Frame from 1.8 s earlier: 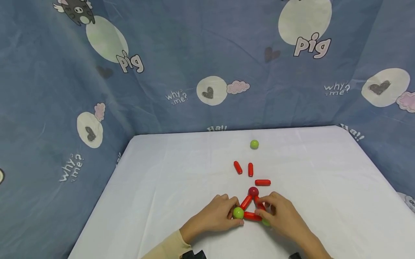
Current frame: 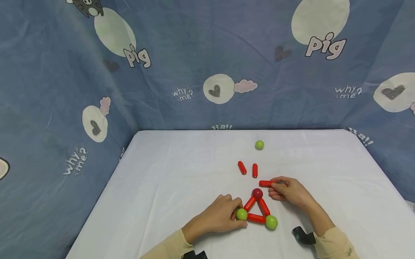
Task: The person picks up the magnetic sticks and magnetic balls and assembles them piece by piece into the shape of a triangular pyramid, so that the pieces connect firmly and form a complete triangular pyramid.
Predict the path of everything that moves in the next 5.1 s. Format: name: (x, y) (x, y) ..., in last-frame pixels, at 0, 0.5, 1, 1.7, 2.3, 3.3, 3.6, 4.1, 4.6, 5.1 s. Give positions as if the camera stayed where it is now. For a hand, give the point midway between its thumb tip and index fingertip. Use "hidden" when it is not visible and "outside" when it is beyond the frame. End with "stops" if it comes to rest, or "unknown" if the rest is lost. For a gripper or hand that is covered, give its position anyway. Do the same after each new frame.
red magnetic stick: (267, 183) (268, 182) (269, 183) (267, 179) (262, 180) (258, 184) stops
right hand: (264, 183) (265, 184) (265, 182) (262, 176) (254, 180) (250, 182) stops

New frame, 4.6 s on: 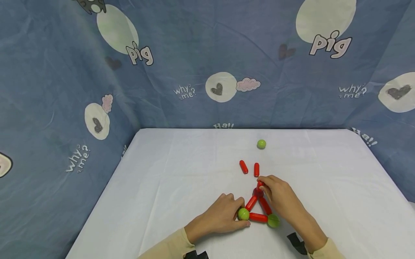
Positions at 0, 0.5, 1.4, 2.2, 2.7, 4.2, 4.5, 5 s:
right hand: (252, 184) (252, 184) (263, 180) (265, 169) (255, 165) (248, 169) stops

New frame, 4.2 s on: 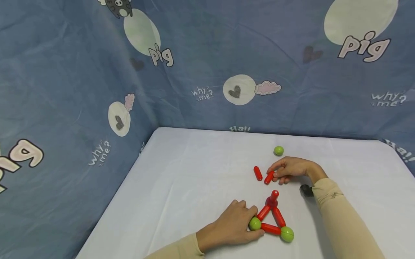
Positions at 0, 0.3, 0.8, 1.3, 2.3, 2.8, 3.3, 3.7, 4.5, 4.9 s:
red magnetic stick: (269, 178) (270, 178) (270, 177) (275, 177) (281, 174) (293, 180) (296, 191) (297, 201) (299, 213) (298, 214)
right hand: (264, 175) (264, 175) (265, 175) (270, 175) (278, 171) (288, 177) (291, 189) (290, 199) (289, 214) (288, 215)

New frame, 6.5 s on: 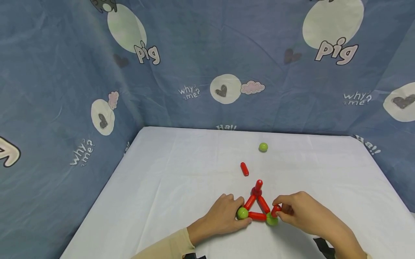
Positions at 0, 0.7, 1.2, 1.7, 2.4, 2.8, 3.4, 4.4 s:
left hand: (240, 215) (240, 216) (240, 215) (240, 215) (240, 215) (240, 215) (240, 216) (228, 174)

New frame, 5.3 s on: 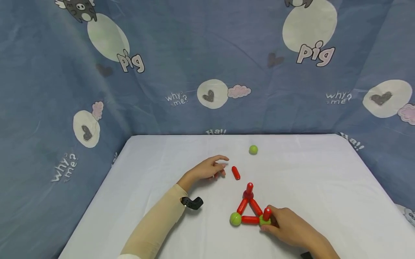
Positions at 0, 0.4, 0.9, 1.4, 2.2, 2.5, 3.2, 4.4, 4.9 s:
red magnetic stick: (236, 173) (236, 173) (236, 173) (236, 173) (236, 172) (237, 173) (238, 174) (231, 178) (230, 181)
left hand: (221, 163) (224, 162) (226, 164) (228, 165) (229, 168) (229, 169) (229, 170) (223, 174) (222, 177)

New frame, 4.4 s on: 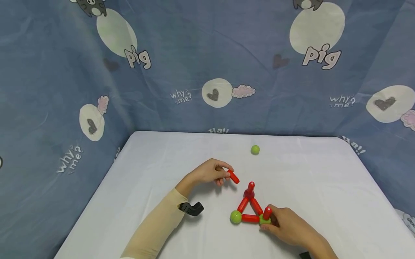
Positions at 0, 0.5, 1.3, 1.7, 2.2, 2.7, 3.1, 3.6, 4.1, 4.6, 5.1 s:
red magnetic stick: (233, 176) (233, 179) (232, 183) (233, 187) (234, 190) (235, 192) (236, 194) (237, 197) (236, 201) (236, 204) (237, 206)
left hand: (225, 173) (224, 175) (224, 179) (225, 183) (226, 186) (227, 189) (228, 192) (230, 196) (230, 201) (230, 203) (232, 205)

